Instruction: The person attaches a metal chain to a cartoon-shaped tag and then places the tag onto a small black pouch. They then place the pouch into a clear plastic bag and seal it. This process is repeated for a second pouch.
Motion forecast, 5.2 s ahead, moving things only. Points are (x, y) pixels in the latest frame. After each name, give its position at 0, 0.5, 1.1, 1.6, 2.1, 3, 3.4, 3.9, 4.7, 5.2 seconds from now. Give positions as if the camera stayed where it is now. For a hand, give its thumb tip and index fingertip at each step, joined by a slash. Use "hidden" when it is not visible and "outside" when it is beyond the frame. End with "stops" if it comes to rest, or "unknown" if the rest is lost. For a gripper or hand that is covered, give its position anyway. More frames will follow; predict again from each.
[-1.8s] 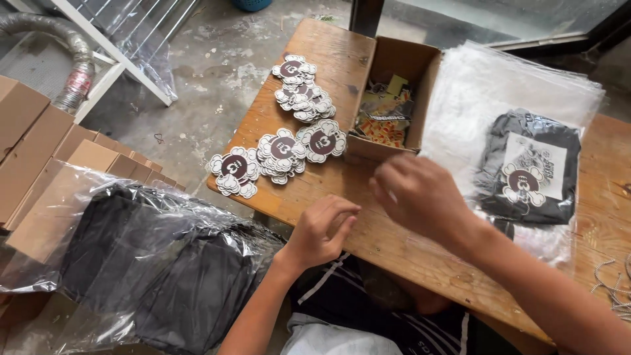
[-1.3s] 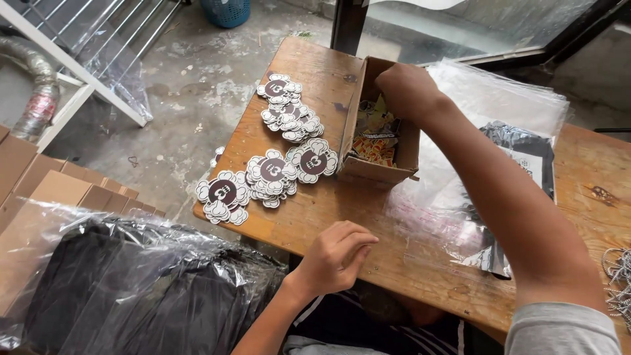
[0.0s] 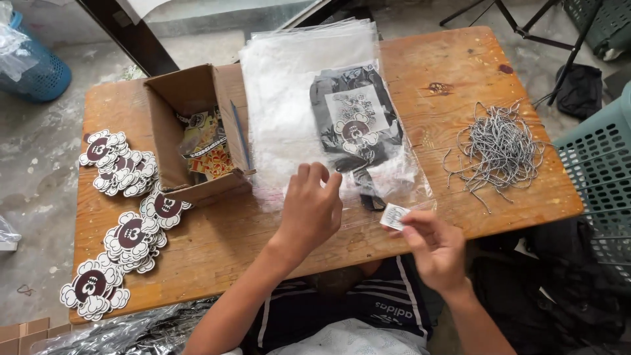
black pouch with white patch: (356, 116) (356, 116) (356, 116) (356, 116) (353, 120) (357, 125) (356, 123) (369, 106) outside outside
clear plastic bag: (335, 136) (341, 129) (333, 123) (333, 131) (329, 130) (330, 123) (327, 119) (374, 108) outside outside
small white sticker: (395, 216) (366, 157) hidden hidden hidden hidden hidden hidden hidden hidden
left hand: (331, 198)/(335, 188) (353, 179)/(357, 176) (319, 209)/(326, 182) (290, 232)/(294, 202) (275, 214)/(283, 215) (287, 172)/(279, 144) (330, 183)/(349, 159) (342, 146)/(359, 121) outside outside
right hand: (400, 225)/(396, 218) (334, 166)/(343, 145) (333, 189)/(351, 168) (423, 221)/(415, 207) (413, 177)/(409, 178) (406, 129)/(408, 142) (412, 131)/(414, 135) (371, 127)/(367, 116) (232, 349)/(213, 322) outside

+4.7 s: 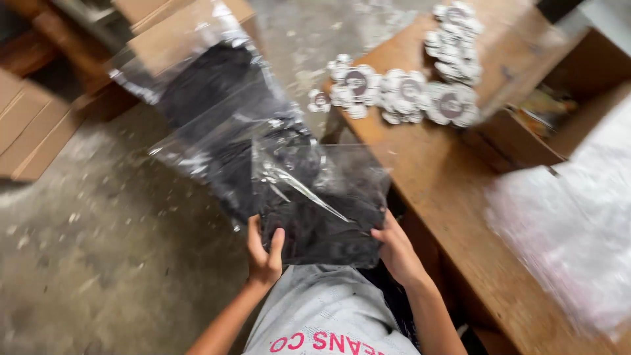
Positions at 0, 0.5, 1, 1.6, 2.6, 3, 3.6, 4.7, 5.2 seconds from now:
black pouch with white patch: (320, 225) (255, 165) (260, 171) (274, 180) stops
clear plastic bag: (320, 202) (241, 148) (247, 154) (271, 162) stops
black pouch with white patch: hidden hidden hidden hidden outside outside (611, 339) outside (611, 239)
left hand: (280, 228)/(275, 218) (207, 180)/(199, 182) (222, 181)/(215, 188) (380, 244)/(381, 243) outside outside outside outside outside
right hand: (371, 228)/(371, 197) (288, 126)/(298, 121) (283, 133)/(286, 114) (433, 286)/(433, 278) outside outside outside outside outside

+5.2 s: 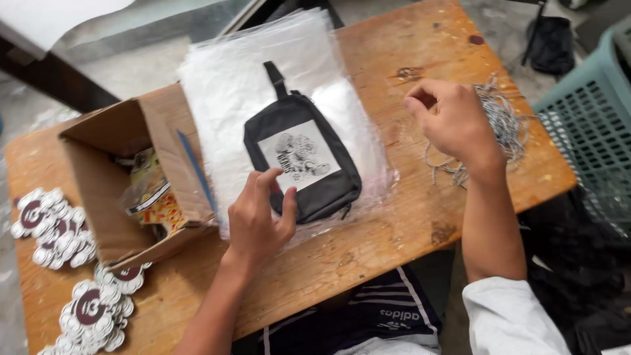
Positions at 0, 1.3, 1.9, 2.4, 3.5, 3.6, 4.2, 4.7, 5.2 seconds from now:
cartoon-shaped tag: (124, 271) (124, 271) (128, 261) (113, 302) (287, 174) (290, 174) (300, 182) (300, 181) (307, 184)
metal ball chain: hidden hidden hidden hidden (322, 158) (314, 164) stops
left hand: (294, 189)/(282, 170) (165, 319)/(156, 310) outside outside (287, 181)/(297, 175) (291, 185)/(303, 175) (295, 193)/(304, 172) (292, 193)/(301, 171) (290, 195)/(310, 176)
right hand: (406, 104)/(405, 106) (212, 172)/(194, 173) (146, 275)/(155, 271) (120, 312)/(132, 311) (323, 143)/(322, 143) (318, 160)/(321, 162) (317, 166)/(321, 172) (315, 166)/(310, 159) (328, 160)/(319, 161)

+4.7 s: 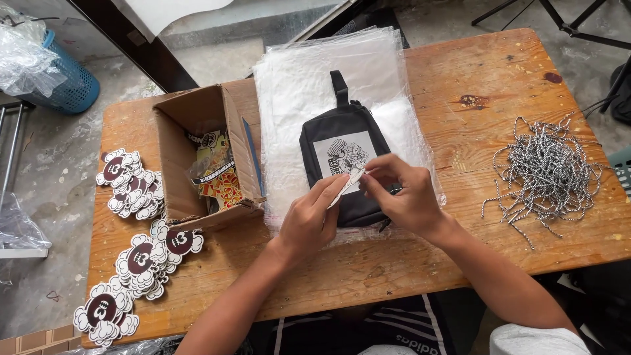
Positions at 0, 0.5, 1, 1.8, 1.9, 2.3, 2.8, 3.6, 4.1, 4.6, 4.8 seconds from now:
black pouch with white patch: (346, 161) (346, 161) (346, 161) (346, 161) (350, 167) (356, 164) (364, 134) (337, 152) stops
cartoon-shaped tag: (347, 186) (354, 191) (355, 202) (353, 174) (353, 174) (363, 178) (352, 147) (333, 147) (335, 150) (332, 149) (330, 148)
metal ball chain: (362, 174) (364, 178) (378, 156) (358, 126) (360, 128) (380, 126) (404, 169) (334, 194) (332, 192) (327, 169) (324, 169)
left hand: (338, 196)/(350, 177) (336, 198)/(359, 184) (342, 212)/(354, 187) (325, 196)/(304, 173) (323, 199)/(305, 177) (313, 187)/(299, 170) (295, 169)/(284, 158) (328, 195)/(333, 182) (340, 227)/(354, 196) (308, 190)/(318, 182) (304, 189)/(314, 180)
right hand: (365, 176)/(361, 168) (378, 172)/(369, 172) (386, 141)/(385, 145) (356, 114)/(364, 102) (354, 111)/(364, 98) (382, 106)/(385, 109) (425, 176)/(419, 182) (354, 158)/(353, 140) (362, 156)/(364, 158) (357, 167)/(365, 172) (338, 171)/(334, 167)

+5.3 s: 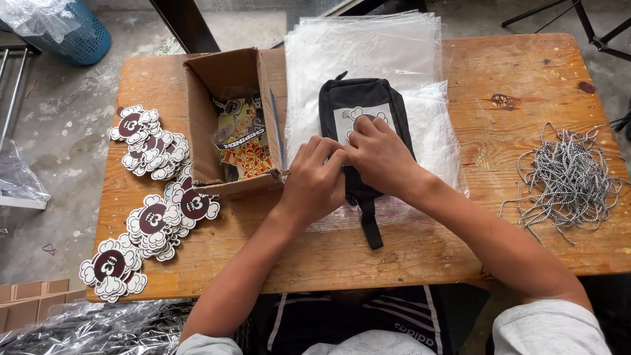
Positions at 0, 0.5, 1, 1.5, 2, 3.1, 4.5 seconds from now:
cartoon-shaped tag: (365, 126) (385, 167) (383, 172) (381, 172) (376, 173) (373, 169) (371, 166)
metal ball chain: hidden hidden hidden hidden (366, 192) (371, 167) (369, 176)
left hand: (336, 166)/(349, 164) (359, 209)/(378, 201) (353, 192)/(361, 198) (360, 185)/(361, 184) (366, 186)/(365, 193) (367, 173)/(370, 167) (367, 174)/(364, 166)
right hand: (349, 152)/(351, 154) (407, 193)/(410, 195) (391, 192)/(395, 195) (381, 194)/(385, 193) (375, 193)/(373, 192) (376, 164)/(375, 153) (375, 176)/(370, 175)

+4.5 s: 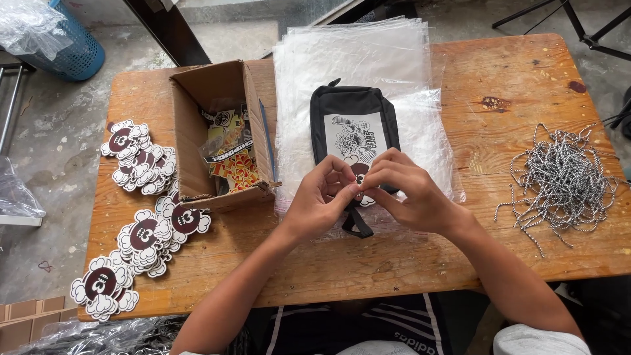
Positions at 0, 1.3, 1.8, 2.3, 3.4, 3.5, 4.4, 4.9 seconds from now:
left hand: (357, 185)/(354, 177) (357, 181)/(359, 185) (361, 187)/(366, 180) (357, 185)/(360, 184) (359, 190)/(361, 190) (360, 191)/(362, 191) (361, 185)/(365, 187) (355, 181)/(359, 182)

